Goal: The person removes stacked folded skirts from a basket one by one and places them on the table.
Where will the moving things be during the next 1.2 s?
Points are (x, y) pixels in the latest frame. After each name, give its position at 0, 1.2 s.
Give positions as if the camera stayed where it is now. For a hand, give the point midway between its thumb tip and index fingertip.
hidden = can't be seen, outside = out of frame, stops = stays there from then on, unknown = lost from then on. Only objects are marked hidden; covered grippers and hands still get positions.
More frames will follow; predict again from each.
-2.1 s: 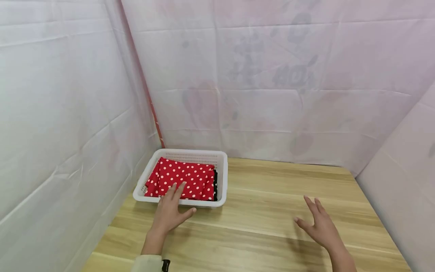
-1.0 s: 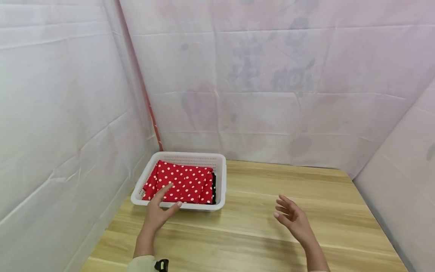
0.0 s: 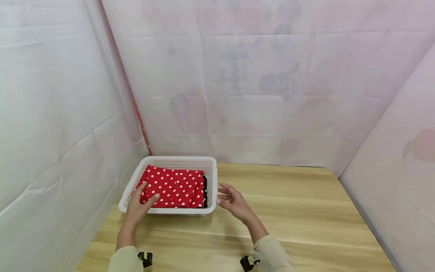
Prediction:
right hand: (223, 193) (197, 192)

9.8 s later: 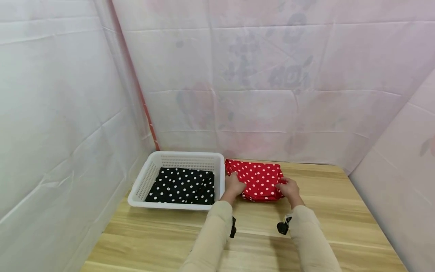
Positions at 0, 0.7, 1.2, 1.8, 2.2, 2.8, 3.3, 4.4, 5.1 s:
left hand: (246, 180) (252, 177) (245, 181) (228, 183) (206, 184) (178, 181) (164, 180) (162, 184) (168, 186)
right hand: (286, 184) (288, 182) (280, 183) (260, 187) (243, 188) (219, 189) (210, 186) (204, 192) (202, 191)

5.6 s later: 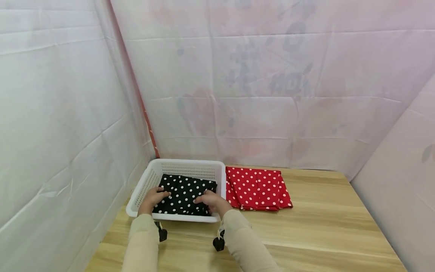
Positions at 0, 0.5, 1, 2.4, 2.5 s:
left hand: (168, 193) (166, 192) (164, 188) (166, 184) (168, 186)
right hand: (202, 199) (201, 197) (200, 196) (218, 189) (221, 191)

